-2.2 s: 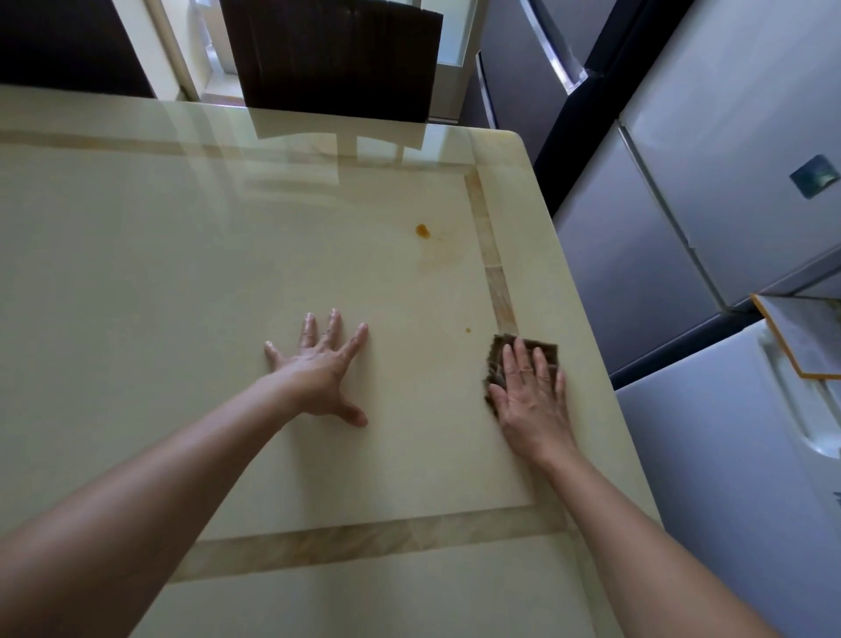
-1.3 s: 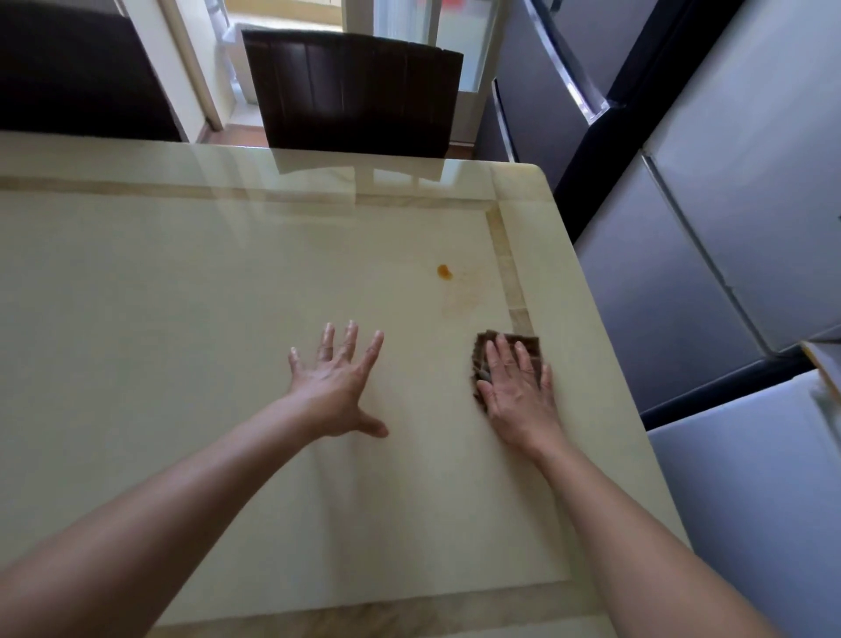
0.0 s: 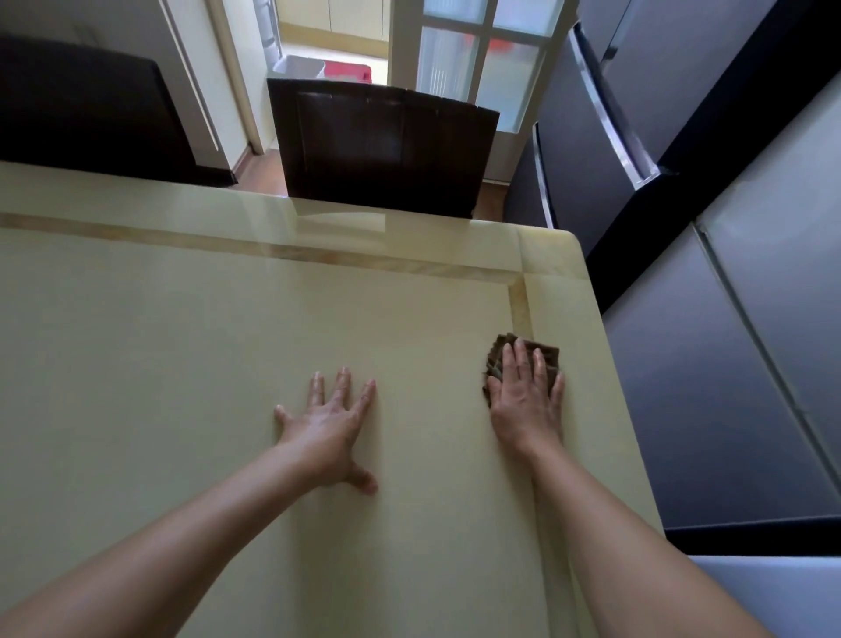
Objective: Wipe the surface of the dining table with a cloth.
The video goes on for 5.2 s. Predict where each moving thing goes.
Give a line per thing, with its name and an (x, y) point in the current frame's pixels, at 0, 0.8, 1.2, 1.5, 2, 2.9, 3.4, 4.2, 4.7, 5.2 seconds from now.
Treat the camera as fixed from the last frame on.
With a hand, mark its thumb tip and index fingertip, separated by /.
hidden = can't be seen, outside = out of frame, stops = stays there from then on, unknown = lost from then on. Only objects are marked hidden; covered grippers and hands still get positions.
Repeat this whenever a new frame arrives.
brown cloth: (520, 363) (472, 303) (437, 260) (483, 248) (441, 242) (570, 263) (463, 328) (590, 358) (503, 453) (616, 447)
left hand: (376, 483)/(369, 375) (423, 387)/(412, 304) (421, 386)/(411, 303) (421, 386)/(411, 304) (420, 386)/(412, 303) (418, 387)/(409, 304) (423, 381)/(411, 302) (451, 448)/(459, 361) (459, 479)/(470, 392) (460, 571)/(466, 456)
right hand: (491, 375)/(508, 342) (447, 315)/(454, 284) (414, 269)/(423, 244) (461, 252)/(474, 231) (419, 252)/(423, 226) (542, 265)/(560, 250) (439, 347)/(443, 311) (558, 364)/(580, 337) (473, 481)/(484, 427) (586, 463)/(601, 421)

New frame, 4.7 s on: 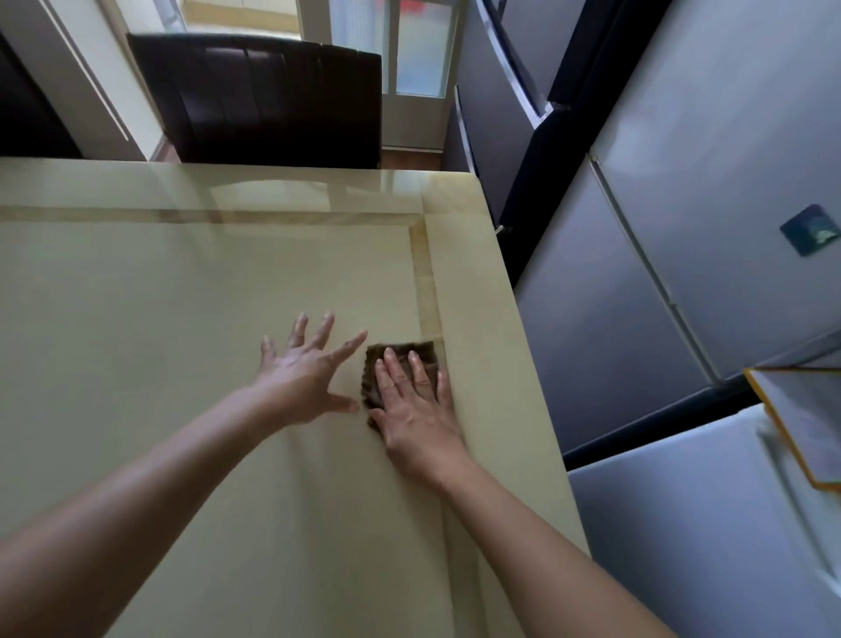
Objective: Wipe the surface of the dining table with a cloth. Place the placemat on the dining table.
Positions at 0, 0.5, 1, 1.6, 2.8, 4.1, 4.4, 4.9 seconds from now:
brown cloth: (401, 375) (507, 356) (444, 417) (540, 496) outside outside hidden hidden
left hand: (359, 404)/(364, 322) (363, 485)/(364, 383) (366, 482)/(366, 380) outside/(346, 500) outside outside unknown
right hand: (373, 404)/(381, 354) (481, 374)/(495, 336) (409, 447)/(424, 395) (513, 526)/(528, 470) outside outside unknown

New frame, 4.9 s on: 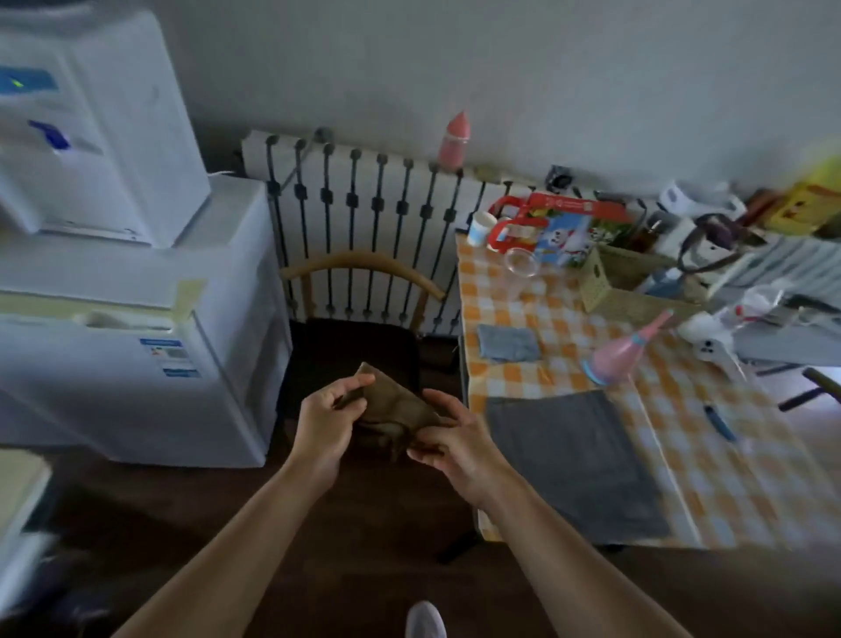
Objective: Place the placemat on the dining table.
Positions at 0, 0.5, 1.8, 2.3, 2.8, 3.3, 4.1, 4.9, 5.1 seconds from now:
brown cloth: (392, 406) (543, 412) (537, 373) (537, 373) (537, 373) (537, 373) (537, 373) hidden hidden
gray woven placemat: (573, 463) (573, 463) (585, 458) (586, 463) (594, 465) (577, 483) outside outside outside
left hand: (363, 402)/(376, 377) (517, 404)/(529, 382) (507, 463)/(492, 461) (507, 463)/(501, 466) (525, 465)/(517, 458) (500, 497)/(502, 477) outside outside unknown
right hand: (412, 437)/(417, 396) (568, 413)/(576, 386) (644, 474)/(643, 471) (642, 476)/(649, 479) (638, 470)/(641, 478) (627, 483)/(622, 478) (361, 595)/(351, 606) outside outside

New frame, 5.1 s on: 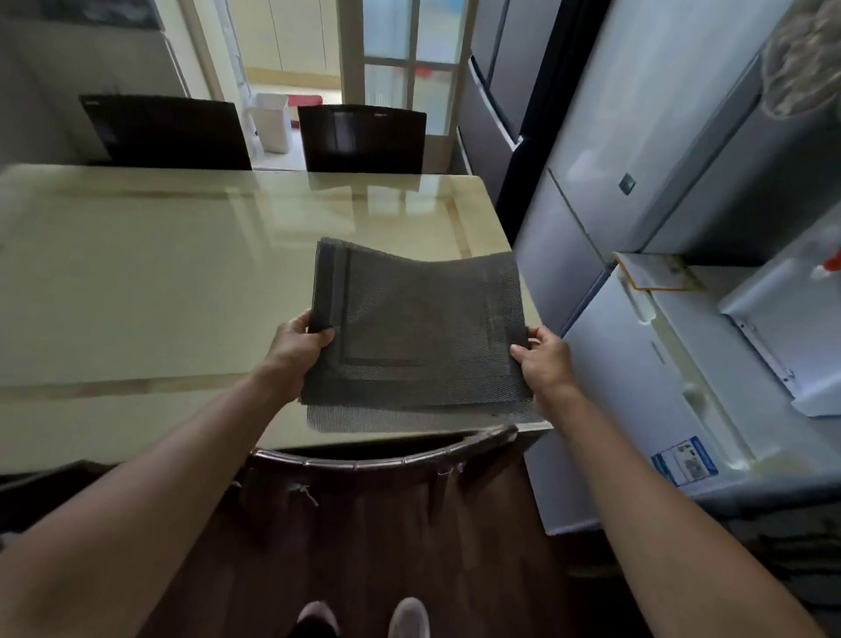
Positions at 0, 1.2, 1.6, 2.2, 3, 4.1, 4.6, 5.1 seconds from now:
gray woven placemat: (418, 329) (389, 372) (343, 322) (177, 282) (131, 257) (126, 245) (120, 240) (109, 231)
gray woven placemat: (418, 418) (389, 434) stops
left hand: (333, 331)/(337, 310) (314, 354)/(313, 358) (268, 321)/(271, 308) (52, 273)/(55, 248) (21, 253)/(21, 232) (17, 242)/(12, 230) (18, 240)/(19, 227) (55, 235)/(57, 224)
right hand: (510, 348)/(510, 335) (456, 366)/(457, 370) (410, 322)/(411, 328) (221, 270)/(218, 276) (157, 242)/(159, 248) (154, 230)/(167, 239) (137, 233)/(144, 227) (129, 242)/(131, 226)

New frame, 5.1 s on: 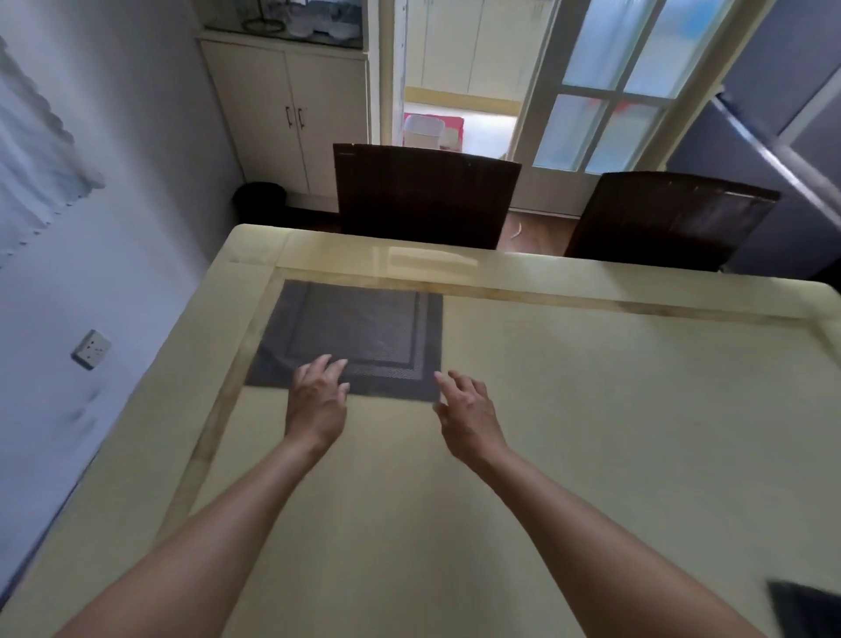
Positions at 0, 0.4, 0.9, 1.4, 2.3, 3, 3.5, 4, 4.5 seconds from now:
gray woven placemat: (807, 610) (807, 610) (807, 610) outside outside outside (777, 423) (749, 381) (754, 376)
left hand: (342, 378)/(337, 354) (603, 514)/(590, 479) outside outside outside (838, 577)/(825, 564) (741, 422)/(728, 414) (706, 384)/(698, 384) (699, 377)/(701, 377)
right hand: (443, 399)/(437, 367) (715, 549)/(705, 503) outside outside outside outside outside outside outside

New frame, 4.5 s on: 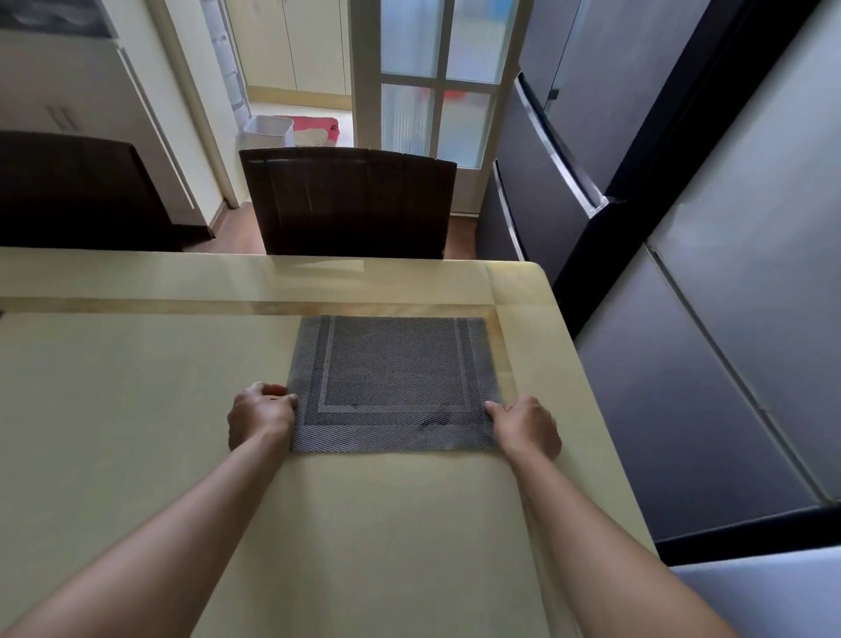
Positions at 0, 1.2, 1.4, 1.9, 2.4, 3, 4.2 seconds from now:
gray woven placemat: (394, 381) (402, 359) stops
left hand: (294, 392)/(288, 391) (317, 451)/(318, 411) (253, 587)/(256, 556) outside outside outside outside
right hand: (489, 397)/(511, 411) (475, 454)/(482, 419) (501, 586)/(509, 557) outside outside outside outside

